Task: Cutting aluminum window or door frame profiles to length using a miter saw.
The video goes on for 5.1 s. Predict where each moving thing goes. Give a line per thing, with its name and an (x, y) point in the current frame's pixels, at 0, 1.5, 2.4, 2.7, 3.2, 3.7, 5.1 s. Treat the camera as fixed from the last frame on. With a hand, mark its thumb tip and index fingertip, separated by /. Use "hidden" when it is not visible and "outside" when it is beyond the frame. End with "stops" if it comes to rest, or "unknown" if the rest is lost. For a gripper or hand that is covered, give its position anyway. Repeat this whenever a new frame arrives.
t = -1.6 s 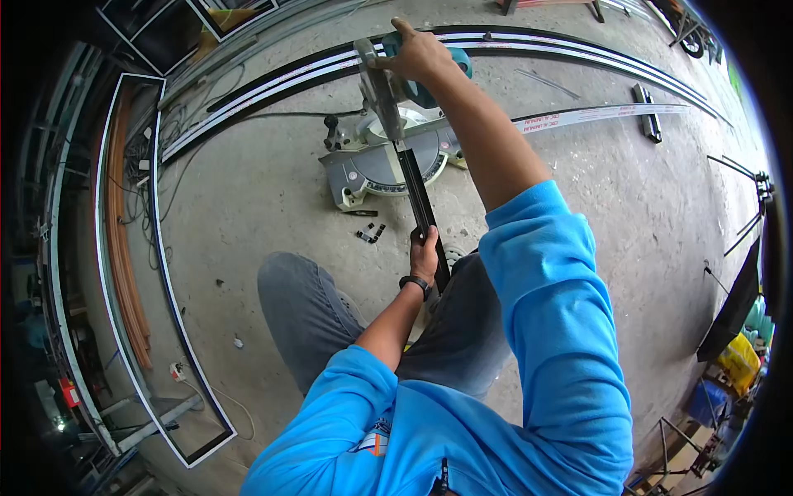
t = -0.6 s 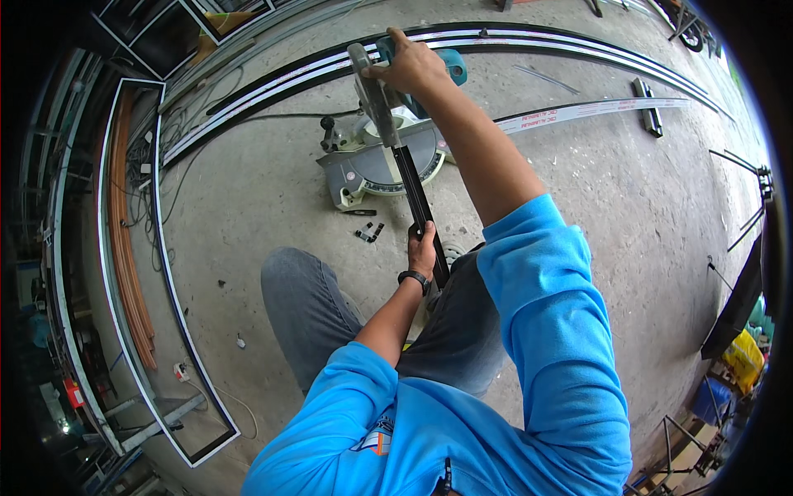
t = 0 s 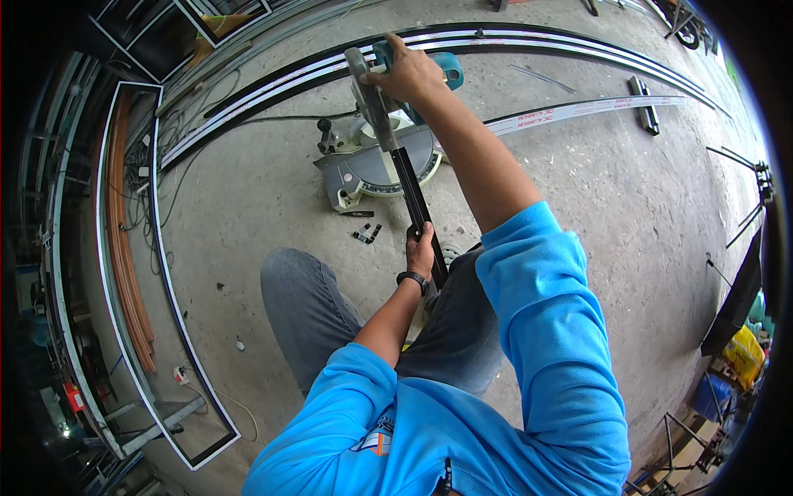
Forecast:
short black aluminum profile with white film: (419, 216) (420, 217) (400, 227) (397, 227) (414, 225) stops
left hand: (427, 223)/(428, 222) (426, 222)/(426, 222) (411, 234)/(411, 234) (410, 237)/(401, 232) (433, 230)/(403, 230) (435, 227)/(405, 227) (434, 223)/(405, 226)
right hand: (363, 80)/(394, 36) (368, 90)/(396, 48) (358, 62)/(389, 23) (359, 62)/(391, 20) (359, 63)/(389, 24) (364, 78)/(395, 36) (370, 94)/(402, 52)

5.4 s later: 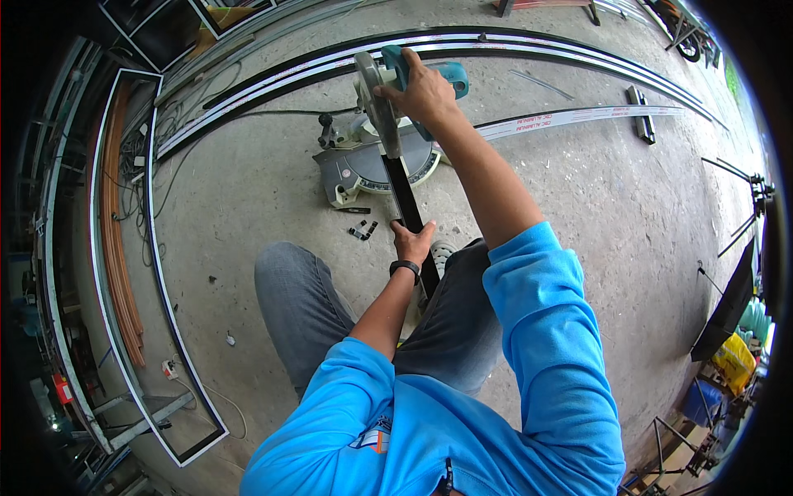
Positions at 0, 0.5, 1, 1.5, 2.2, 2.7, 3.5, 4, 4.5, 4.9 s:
miter saw head with teal handle: (390, 94) (390, 94) (388, 83) (391, 80) (411, 92) stops
short black aluminum profile with white film: (411, 223) (411, 222) (404, 225) (243, 161) (248, 194) (262, 245) (51, 261) (45, 259) hidden hidden
short black aluminum profile with white film: hidden hidden hidden hidden hidden hidden (42, 297) (44, 294) (44, 282) (168, 231)
left hand: (430, 222)/(401, 224) (431, 221)/(401, 222) (421, 224)/(394, 227) (235, 157)/(242, 149) (244, 175)/(255, 179) (269, 220)/(276, 222) (46, 272)/(53, 283) (58, 310)/(54, 320) (60, 269)/(64, 278) (182, 258)/(173, 254)
right hand: (377, 92)/(409, 52) (379, 94)/(409, 55) (370, 77)/(404, 30) (381, 63)/(406, 11) (433, 182)/(427, 173) (479, 250)/(479, 251) (356, 244)/(364, 254) (222, 237)/(229, 256) (316, 276)/(325, 296) (382, 177)/(395, 154)

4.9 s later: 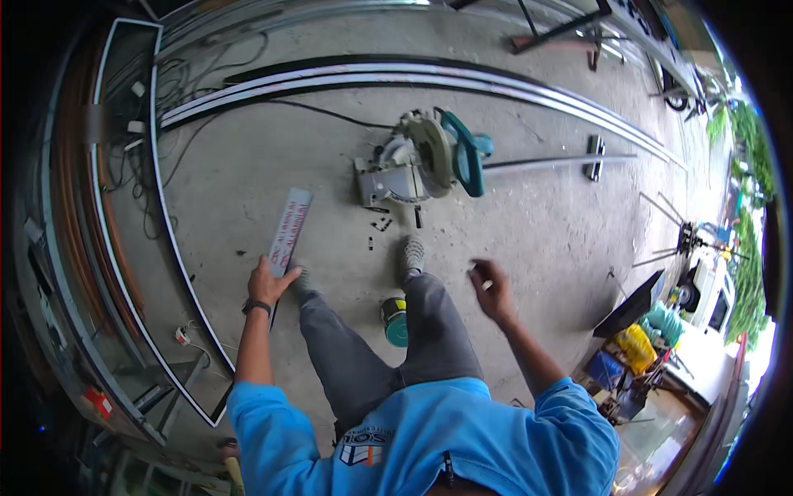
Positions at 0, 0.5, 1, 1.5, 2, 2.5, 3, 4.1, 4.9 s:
short black aluminum profile with white film: (283, 250) (365, 199) (363, 176) (370, 180) (376, 171) stops
left hand: (294, 269)/(269, 260) (353, 208)/(349, 195) (368, 180)/(351, 160) (370, 185)/(356, 163) (363, 178)/(355, 157) (365, 175)/(357, 158) stops
right hand: (472, 271)/(475, 261) (485, 158)/(504, 146) (476, 135)/(475, 135) (488, 140)/(473, 147) (474, 172)/(467, 167) (473, 169)/(461, 169) stops

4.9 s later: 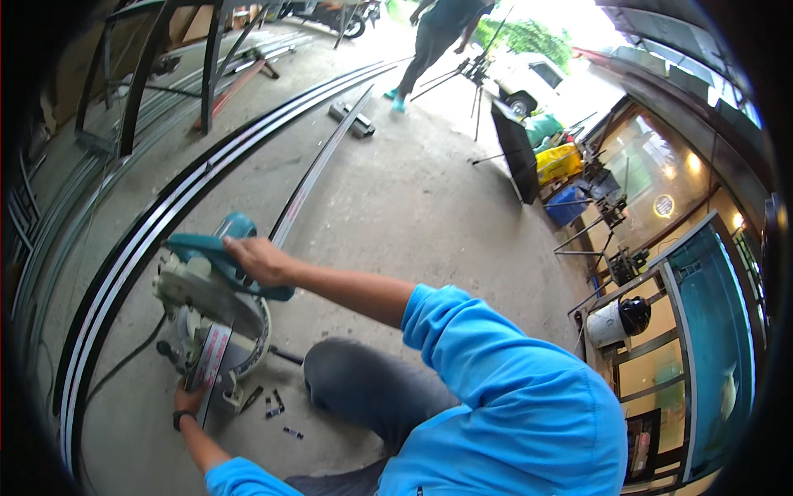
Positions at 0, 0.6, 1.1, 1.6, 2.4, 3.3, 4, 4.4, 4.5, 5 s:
miter saw head with teal handle: (216, 280) (217, 278) (229, 270) (224, 285) stops
short black aluminum profile with white film: (208, 372) (211, 367) (216, 353) (211, 374) stops
right hand: (228, 237)/(236, 265) (233, 234)/(237, 261) (250, 219)/(249, 238) (251, 232)/(254, 261) (266, 251)/(265, 276) stops

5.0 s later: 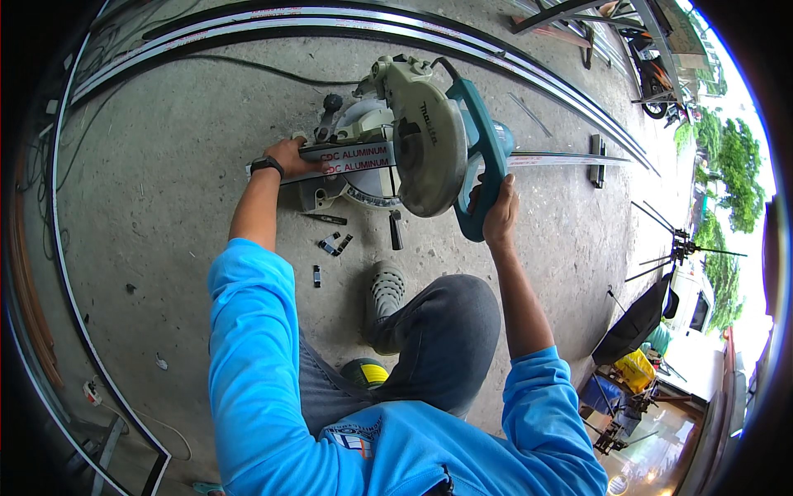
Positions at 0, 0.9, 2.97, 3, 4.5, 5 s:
miter saw head with teal handle: (446, 144) (447, 144) (444, 144) (444, 144) (451, 144) (465, 120)
short black aluminum profile with white film: (320, 161) (319, 161) (320, 161) (320, 161) (322, 161) (256, 199)
left hand: (326, 172)/(302, 146) (325, 172)/(301, 145) (325, 172)/(301, 149) (326, 172)/(301, 148) (325, 173)/(301, 146) (252, 213)/(241, 209)
right hand: (514, 177)/(479, 181) (516, 175)/(480, 180) (512, 180)/(478, 184) (512, 180)/(478, 184) (522, 166)/(485, 173) (541, 77)/(511, 98)

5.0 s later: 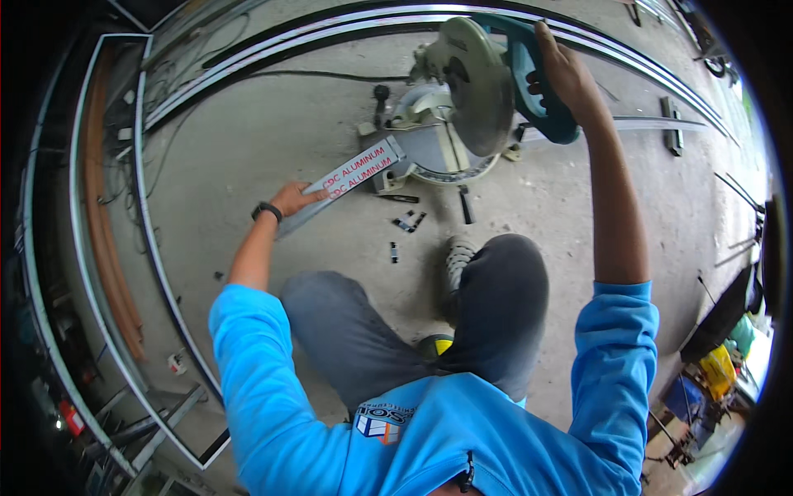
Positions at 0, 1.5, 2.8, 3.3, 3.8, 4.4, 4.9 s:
miter saw head with teal handle: (492, 84) (500, 87) (487, 81) (496, 93) (497, 104) (495, 110) (492, 113)
short black aluminum profile with white film: (335, 185) (369, 205) (372, 153) (389, 148) stops
left hand: (330, 196)/(323, 195) (369, 218)/(371, 212) (381, 159)/(369, 143) (392, 157)/(366, 138) (394, 157)/(371, 136) stops
right hand: (543, 26)/(534, 56) (550, 41)/(542, 59) (541, 40)/(542, 67) (572, 70)/(542, 94) (577, 99)/(543, 113) (564, 119)/(536, 139) (561, 135)/(532, 149)

